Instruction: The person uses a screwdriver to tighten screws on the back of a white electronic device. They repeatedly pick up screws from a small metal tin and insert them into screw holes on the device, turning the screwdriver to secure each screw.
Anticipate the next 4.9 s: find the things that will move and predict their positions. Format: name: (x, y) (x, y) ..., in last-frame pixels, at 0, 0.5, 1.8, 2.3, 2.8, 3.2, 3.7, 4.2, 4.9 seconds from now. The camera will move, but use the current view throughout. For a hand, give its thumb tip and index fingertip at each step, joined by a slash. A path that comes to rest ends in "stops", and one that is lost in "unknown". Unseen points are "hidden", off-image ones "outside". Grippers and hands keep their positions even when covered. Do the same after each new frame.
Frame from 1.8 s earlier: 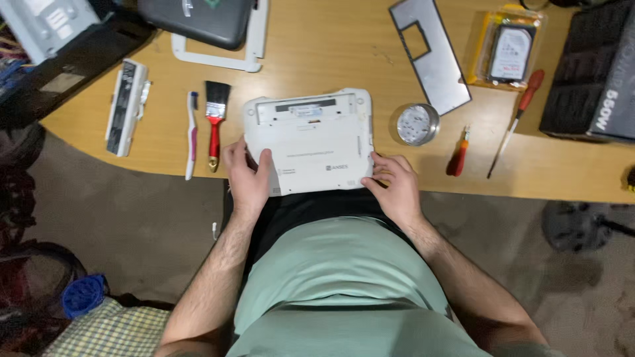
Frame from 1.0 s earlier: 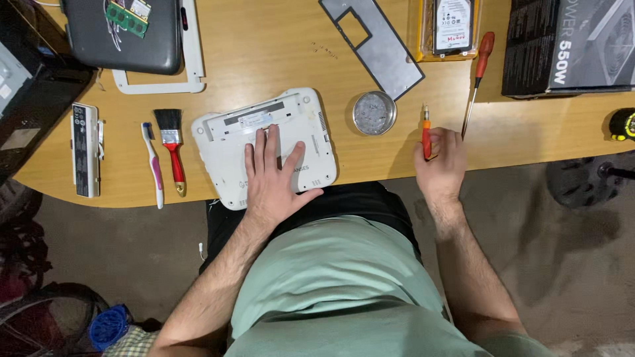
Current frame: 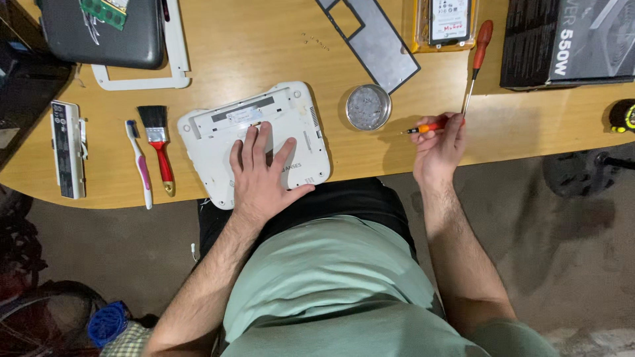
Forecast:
small orange-handled screwdriver: (430, 127) (412, 114) (392, 115) (389, 113) (270, 107) (270, 108) (270, 110) (271, 111) (269, 117)
tiny screw: hidden hidden hidden (352, 120) (245, 133) stops
left hand: (316, 186)/(293, 139) (312, 173)/(292, 139) (310, 171)/(291, 140) (300, 164)/(268, 130) (248, 138)/(236, 126) (245, 135)/(241, 133) stops
right hand: (462, 117)/(445, 117) (402, 109)/(418, 111) (374, 111)/(390, 112) (382, 108)/(391, 107) (260, 109)/(269, 97) (263, 109)/(272, 97) (263, 111)/(271, 99) (262, 114)/(271, 104) (258, 125)/(269, 111)

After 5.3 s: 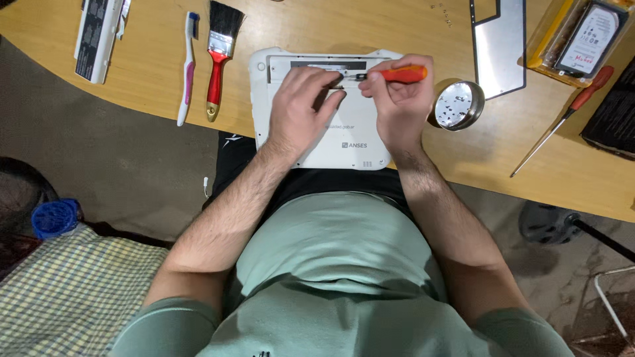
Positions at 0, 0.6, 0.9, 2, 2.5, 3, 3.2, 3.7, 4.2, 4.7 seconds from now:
small orange-handled screwdriver: (392, 75) (390, 70) (388, 70) (379, 82) (375, 87) (375, 86) (376, 86) (380, 72) (369, 58) (368, 55)
tiny screw: (346, 77) (358, 61) (359, 60) (357, 60) (359, 60) (357, 60) (357, 61) hidden hidden hidden
left hand: (341, 90)/(337, 74) (358, 95)/(352, 67) (357, 95)/(351, 66) (356, 95)/(351, 64) (354, 93)/(350, 62) (353, 90)/(349, 63) (352, 90)/(349, 63) (356, 91)/(352, 59) stops
right hand: (372, 73)/(393, 68) (371, 62)/(390, 61) (369, 64)/(389, 62) (368, 73)/(378, 73) (366, 76)/(372, 76) (365, 75)/(372, 76) (365, 75)/(372, 76) (365, 70)/(385, 54) (366, 60)/(375, 59) (361, 56)/(383, 66)

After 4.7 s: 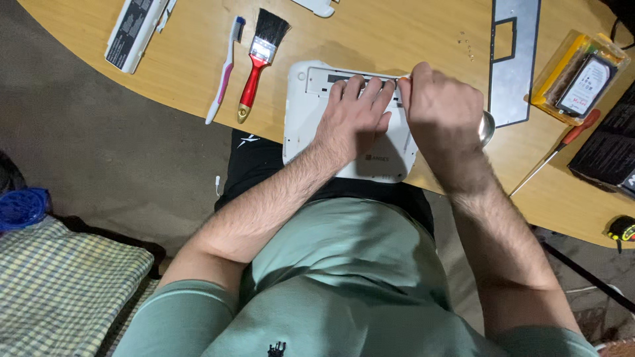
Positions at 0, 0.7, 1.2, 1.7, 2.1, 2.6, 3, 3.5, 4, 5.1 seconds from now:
small orange-handled screwdriver: (408, 78) (402, 85) (409, 81) (410, 79) (409, 80) (405, 82) (407, 80) (408, 81) (404, 75) (456, 182)
right hand: (401, 78)/(421, 89) (412, 87)/(414, 86) (410, 84)/(419, 84) (406, 78)/(423, 94) (409, 75)/(426, 94) (412, 71)/(427, 91) (408, 78)/(420, 89) (409, 79)/(416, 86) (403, 73)/(413, 77) (455, 176)/(456, 175)

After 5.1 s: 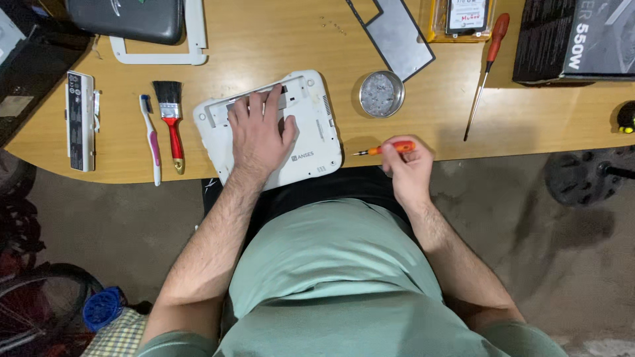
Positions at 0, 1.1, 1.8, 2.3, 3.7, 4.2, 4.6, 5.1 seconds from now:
small orange-handled screwdriver: (389, 149) (409, 101) (418, 98) (415, 104) (401, 100) (420, 93) stops
left hand: (290, 118)/(279, 88) (291, 118)/(282, 94) (291, 118)/(282, 94) (378, 109)/(373, 90) (376, 124)/(365, 58) (378, 107)/(372, 73) (383, 96)/(378, 94) (385, 99)/(382, 88)
right hand: (384, 143)/(385, 142) (398, 97)/(417, 96) (413, 91)/(424, 91) (408, 101)/(423, 100) (392, 98)/(409, 95) (416, 87)/(430, 86) (418, 86)/(428, 85) (417, 85)/(425, 85)

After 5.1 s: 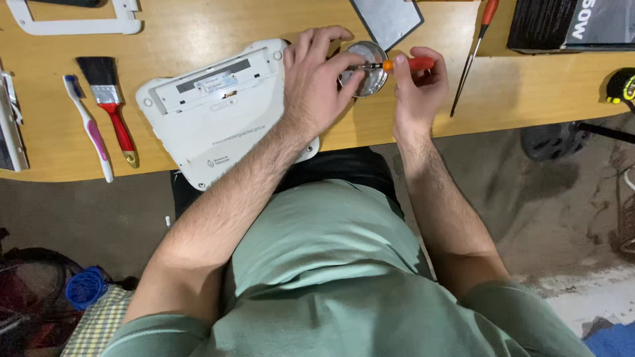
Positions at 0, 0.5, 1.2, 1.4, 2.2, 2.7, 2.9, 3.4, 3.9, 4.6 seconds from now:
small orange-handled screwdriver: (402, 65) (418, 73) (413, 77) (409, 76) (403, 74) (399, 76) stops
left hand: (364, 75)/(362, 61) (338, 73)/(352, 51) (355, 101)/(352, 29) (356, 101)/(358, 36) (359, 83)/(356, 80) (359, 86)/(351, 83) (359, 85)/(351, 83) (359, 94)/(355, 77) (352, 85)/(350, 82) (355, 87)/(351, 85)
right hand: (401, 56)/(410, 55) (412, 69)/(431, 54) (404, 70)/(423, 65) (401, 71)/(422, 65) (395, 70)/(416, 63) (393, 72)/(412, 65) stops

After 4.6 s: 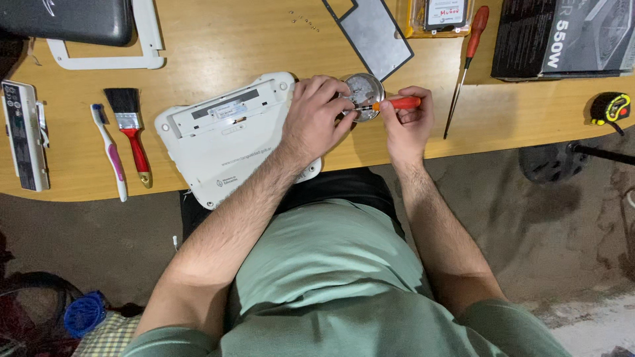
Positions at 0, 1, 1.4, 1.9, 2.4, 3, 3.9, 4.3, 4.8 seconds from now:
small orange-handled screwdriver: (392, 104) (314, 116) (251, 141) (257, 144) (265, 138) (225, 116) (192, 111) (196, 111) hidden
tiny screw: (353, 110) (261, 136) (231, 149) (236, 149) (229, 148) (194, 124) (170, 118) (173, 117) hidden
left hand: (353, 112)/(350, 110) (265, 141)/(258, 135) (243, 151)/(237, 143) (247, 150)/(239, 143) (251, 151)/(240, 135) (203, 139)/(184, 126) (205, 141)/(177, 122) (204, 141)/(175, 121) (203, 141)/(180, 120)
right hand: (384, 99)/(404, 92) (307, 117)/(304, 112) (235, 147)/(242, 135) (241, 145)/(247, 136) (252, 141)/(252, 132) (205, 117)/(216, 109) (186, 112)/(183, 106) (189, 114)/(186, 107) (180, 120)/(180, 112)

